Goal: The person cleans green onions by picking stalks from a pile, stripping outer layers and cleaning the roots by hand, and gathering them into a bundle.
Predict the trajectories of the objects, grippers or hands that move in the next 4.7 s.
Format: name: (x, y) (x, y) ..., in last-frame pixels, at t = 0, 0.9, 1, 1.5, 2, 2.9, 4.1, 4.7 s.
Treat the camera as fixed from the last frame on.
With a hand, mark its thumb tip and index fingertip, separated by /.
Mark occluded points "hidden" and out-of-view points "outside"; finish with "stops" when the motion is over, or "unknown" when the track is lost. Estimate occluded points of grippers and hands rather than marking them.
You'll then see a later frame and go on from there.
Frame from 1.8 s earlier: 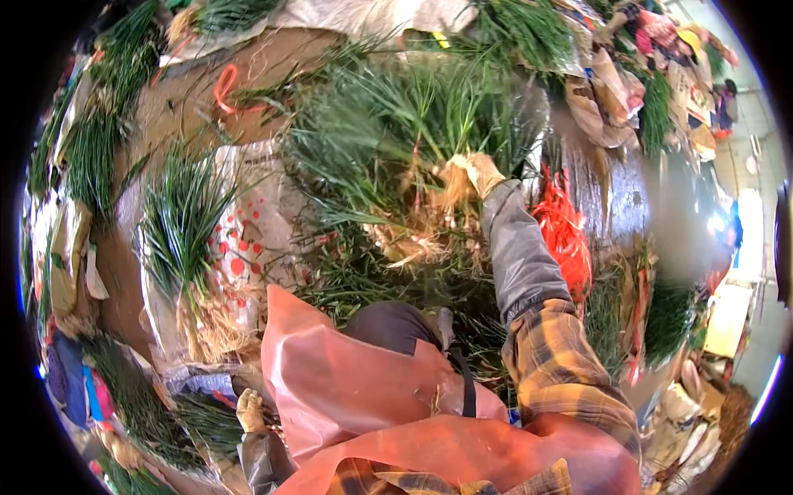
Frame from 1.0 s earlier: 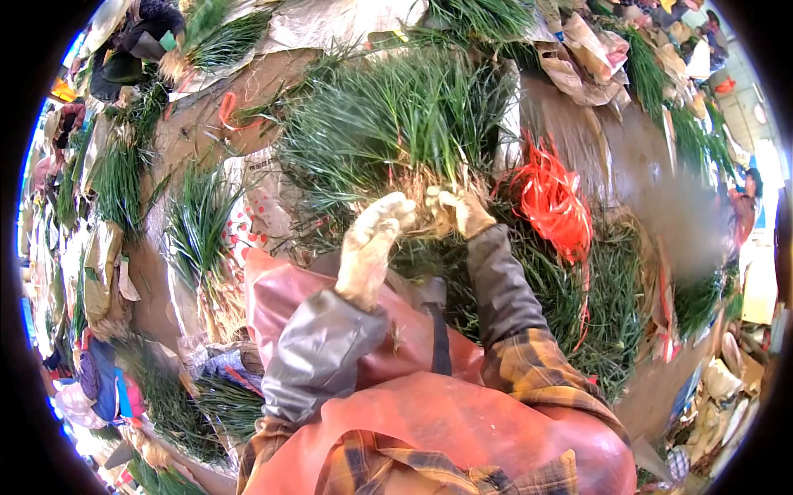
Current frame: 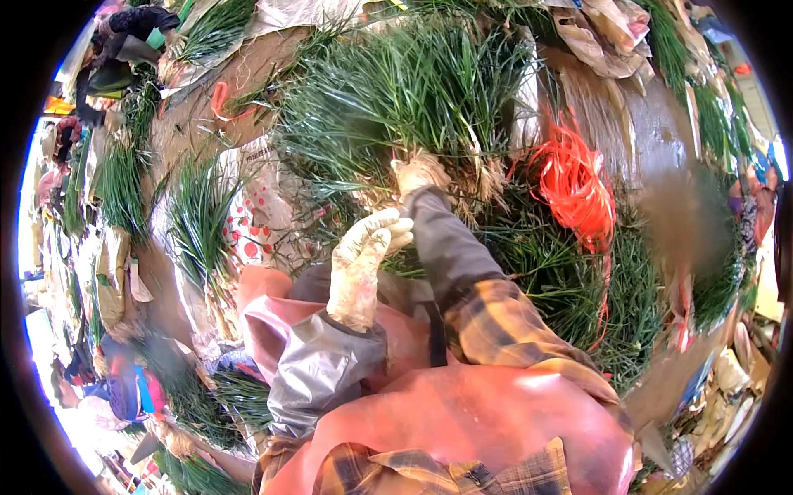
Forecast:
bundle of green onions: hidden (464, 216) (441, 218) (471, 253) (507, 238) (334, 213) (414, 201) (355, 222)
left hand: (382, 234)/(393, 216) (469, 257)/(474, 261) (454, 244)/(460, 244) (472, 273)/(472, 253) (483, 294)/(491, 295) (354, 232)/(372, 220) (395, 237)/(411, 243) (390, 221)/(411, 213)
right hand: (401, 161)/(424, 160) (467, 276)/(458, 275) (484, 269)/(475, 269) (541, 282)/(530, 287) (494, 267)/(482, 258) (425, 203)/(439, 203) (397, 246)/(389, 237) (472, 138)/(477, 142)

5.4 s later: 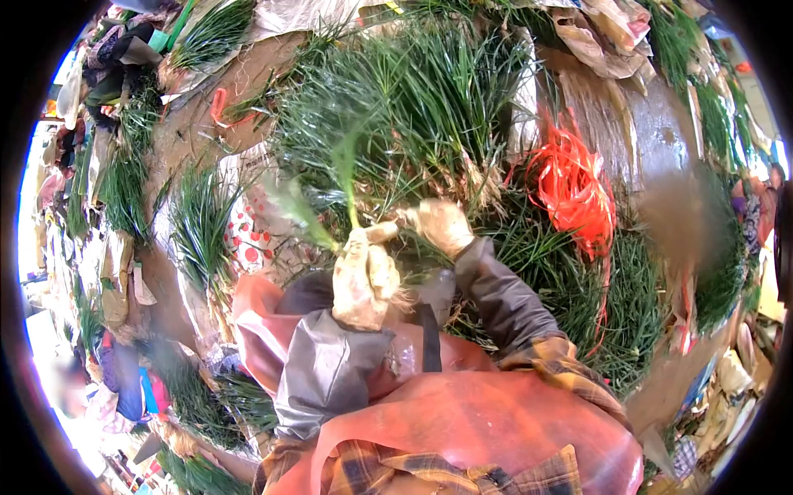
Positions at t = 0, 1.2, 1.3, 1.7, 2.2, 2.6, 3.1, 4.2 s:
bundle of green onions: (337, 229) (343, 223) (316, 223) (364, 222) (371, 223) (381, 211) (377, 208) (347, 218)
left hand: (360, 234)/(387, 230) (367, 229)/(370, 223) (343, 226)/(341, 218) (388, 249)/(386, 245) (387, 245)/(396, 241) (396, 253)/(394, 241) (386, 243)/(390, 232) (372, 235)/(387, 234)
right hand: (409, 231)/(408, 226) (427, 197)/(414, 200) (444, 187)/(431, 190) (393, 251)/(383, 237) (399, 247)/(385, 238) (436, 230)/(431, 218) (443, 219)/(451, 213) (423, 215)/(427, 212)

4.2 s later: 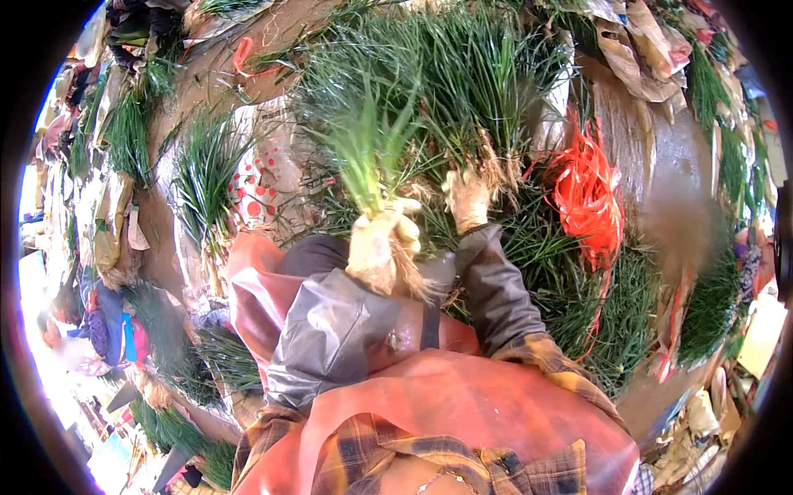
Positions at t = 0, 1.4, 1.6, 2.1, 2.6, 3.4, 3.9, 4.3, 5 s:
bundle of green onions: (369, 183) (331, 194) (297, 200) (277, 205) (305, 205) (406, 245) (461, 265) (458, 261) (435, 259)
handful of untrimmed green onions: hidden hidden hidden (371, 190) (485, 199) (585, 298) (576, 316) (554, 293) hidden
left hand: (393, 205)/(408, 207) (363, 212)/(372, 204) (331, 202)/(335, 194) (299, 199)/(313, 185) (328, 202)/(342, 190) (442, 278)/(454, 264) (487, 302)/(493, 298) (476, 293)/(484, 288) (455, 295)/(461, 301)
right hand: (440, 195)/(443, 192) (445, 178)/(450, 183) (460, 151)/(478, 149) (425, 202)/(412, 194) (520, 211)/(517, 201) (574, 306)/(572, 280) (559, 320)/(564, 300) (562, 322)/(546, 309) (465, 263)/(464, 262)

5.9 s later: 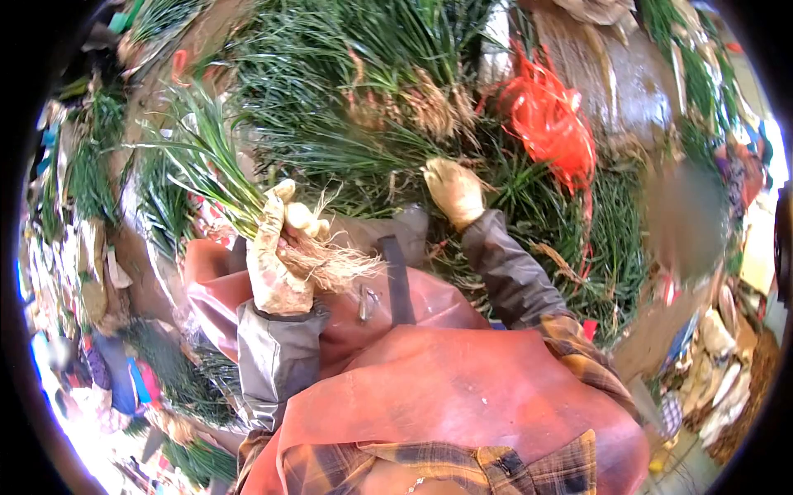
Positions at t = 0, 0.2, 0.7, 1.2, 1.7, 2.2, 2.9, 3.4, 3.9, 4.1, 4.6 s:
bundle of green onions: (248, 210) (222, 220) (244, 180) (266, 168) (317, 144) (319, 149) (338, 145) (305, 152) (335, 141) (307, 141) (292, 129)
left hand: (270, 207)/(288, 186) (249, 219)/(256, 184) (274, 177)/(288, 156) (301, 172)/(313, 156) (353, 154)/(355, 144) (353, 171)/(353, 169) (376, 179)/(366, 159) (341, 161)/(336, 157) (368, 176)/(363, 165) (337, 167)/(342, 167) (335, 145)/(338, 133)
right hand: (428, 176)/(431, 168) (391, 161)/(397, 137) (445, 44)/(455, 45) (442, 68)/(450, 69) (361, 189)/(364, 177) (407, 127)/(405, 121) (376, 160)/(377, 151) (407, 154)/(408, 151) (378, 145)/(382, 153) (413, 138)/(421, 147) (399, 114)/(390, 104)

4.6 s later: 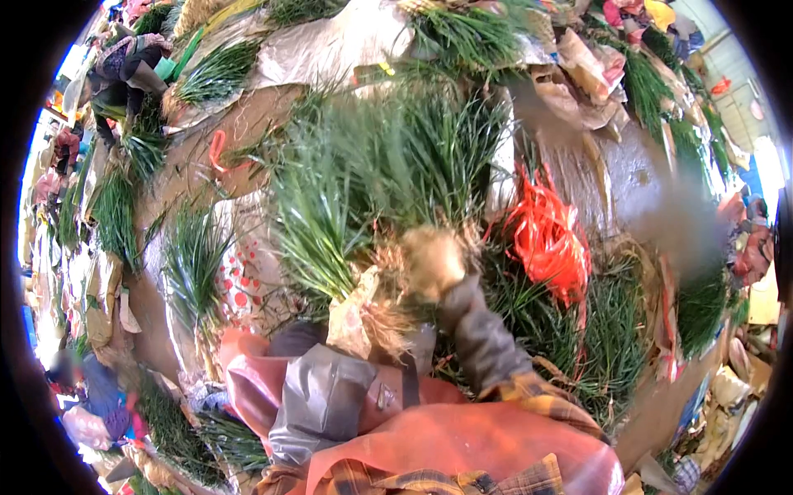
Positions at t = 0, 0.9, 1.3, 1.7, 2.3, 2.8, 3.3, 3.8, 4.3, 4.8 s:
bundle of green onions: (332, 262) (354, 268) (317, 279) (342, 270) (350, 264) (349, 273) (354, 268) (312, 283) (334, 274) (355, 271)
left hand: (367, 282)/(369, 270) (381, 294)/(383, 290) (353, 290)/(353, 283) (373, 292)/(372, 289) (382, 295)/(381, 283) (379, 301)/(383, 296) (380, 300)/(381, 291) (348, 284)/(345, 274) (365, 284)/(365, 286) (391, 294)/(387, 289)
right hand: (417, 249)/(410, 238) (407, 254)/(409, 251) (405, 280)/(415, 282) (399, 273)/(398, 266) (380, 267)/(370, 265) (397, 273)/(391, 266) (371, 264)/(373, 252) (423, 264)/(436, 254) (430, 261)/(449, 256) (402, 281)/(390, 274)

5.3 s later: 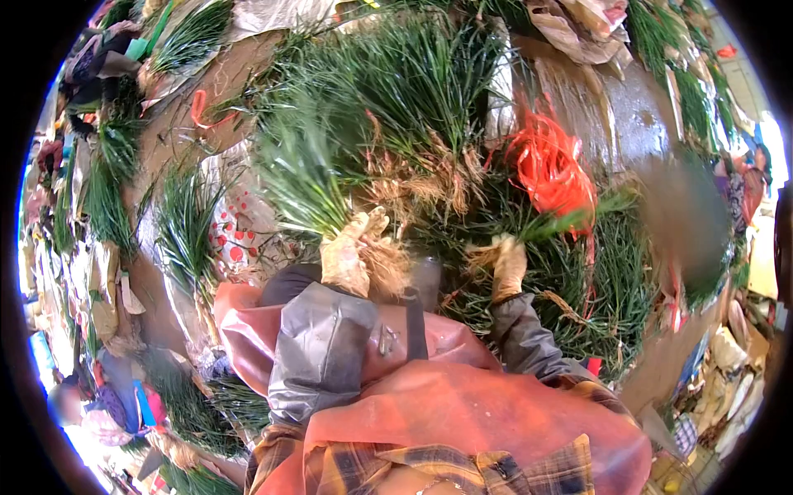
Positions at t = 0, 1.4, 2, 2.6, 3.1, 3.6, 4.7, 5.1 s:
bundle of green onions: (322, 208) (347, 202) (324, 203) (343, 200) (344, 201) (322, 202) (334, 201) (299, 220)
left hand: (364, 215)/(365, 213) (377, 227)/(382, 227) (355, 211)/(361, 210) (378, 226)/(385, 223) (375, 222)/(386, 224) (347, 217)/(358, 205) (360, 221)/(369, 220) (331, 216)/(330, 204)
right hand: (493, 244)/(490, 234) (380, 223)/(377, 217) (431, 143)/(435, 138) (418, 180)/(406, 180) (383, 205)/(370, 182) (406, 209)/(406, 195) (379, 197)/(371, 188) (415, 176)/(422, 171)

